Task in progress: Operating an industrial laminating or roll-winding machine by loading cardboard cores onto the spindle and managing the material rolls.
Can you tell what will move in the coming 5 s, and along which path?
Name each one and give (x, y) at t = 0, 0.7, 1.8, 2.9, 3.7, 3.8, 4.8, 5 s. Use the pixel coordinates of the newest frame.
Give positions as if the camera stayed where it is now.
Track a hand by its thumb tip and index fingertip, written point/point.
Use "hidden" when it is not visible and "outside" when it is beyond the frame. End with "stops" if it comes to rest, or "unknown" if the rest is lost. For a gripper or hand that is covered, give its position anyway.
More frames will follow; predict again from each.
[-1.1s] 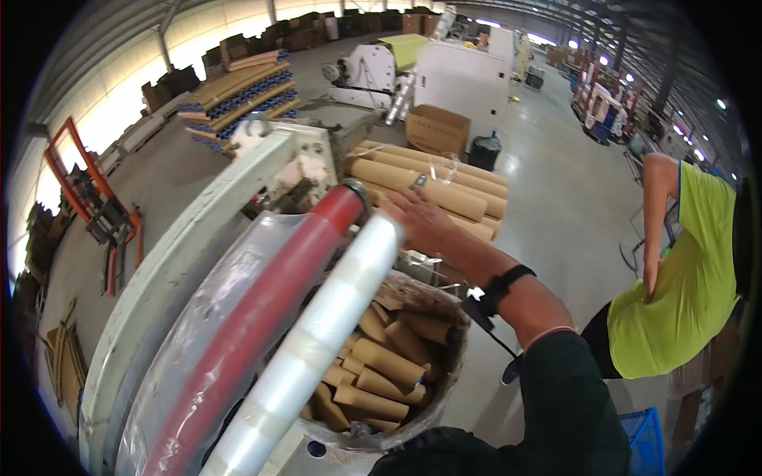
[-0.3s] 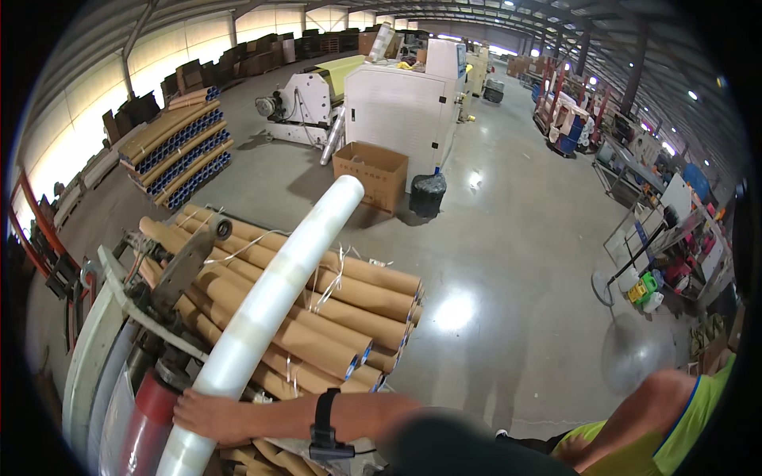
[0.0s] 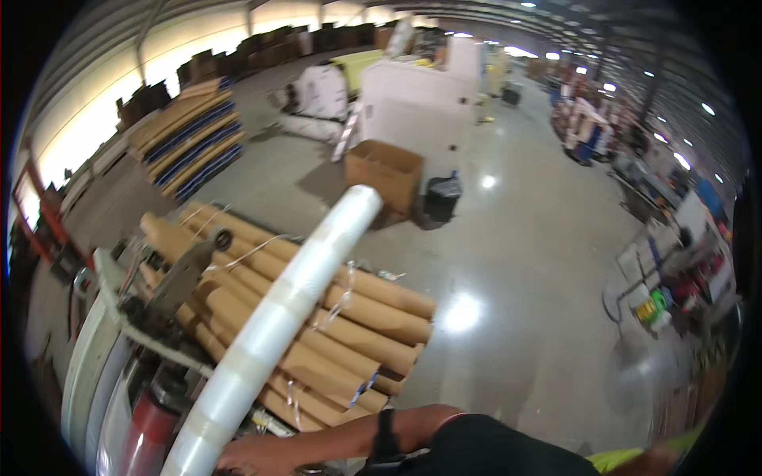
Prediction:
long white plastic film roll: (238, 375) (398, 176) (659, 208) (675, 418) hidden hidden hidden hidden
right hand: outside/(224, 463) (426, 156)/(405, 158) (610, 244)/(626, 234) outside outside outside outside outside

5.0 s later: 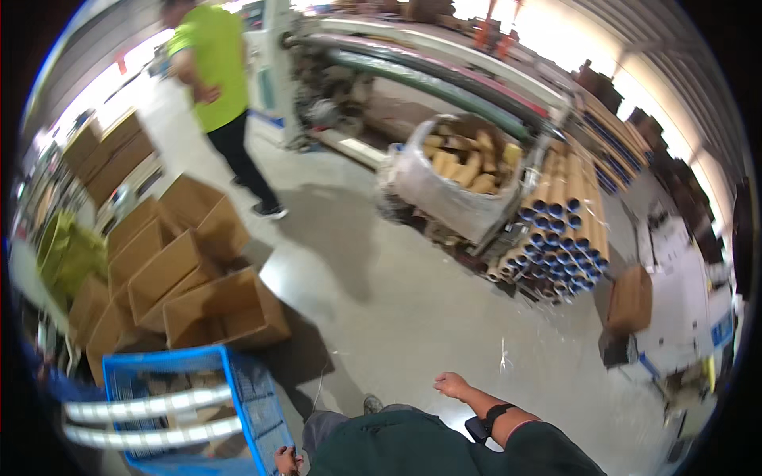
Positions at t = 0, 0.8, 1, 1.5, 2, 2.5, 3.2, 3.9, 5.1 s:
long brown cardboard core: (574, 176) (574, 176) (574, 176) (588, 185) (566, 196) (542, 208) (621, 212) (608, 178) (512, 120)
short brown cardboard tube: hidden hidden hidden hidden hidden hidden (506, 198) (506, 198) (509, 177)
left hand: (295, 448)/(291, 445) (415, 248)/(408, 243) (444, 232)/(437, 227) (537, 224)/(532, 211) (525, 252)/(517, 227) (369, 330)/(340, 336) (562, 172)/(559, 179) (574, 145)/(570, 147) (500, 174)/(493, 164)
right hand: (435, 387)/(438, 382) (542, 302)/(549, 304) (577, 231)/(588, 232) (581, 211)/(579, 211) (547, 227)/(536, 227) (549, 207)/(537, 207) (656, 260)/(648, 261) (649, 231)/(643, 234) (524, 168)/(519, 151)

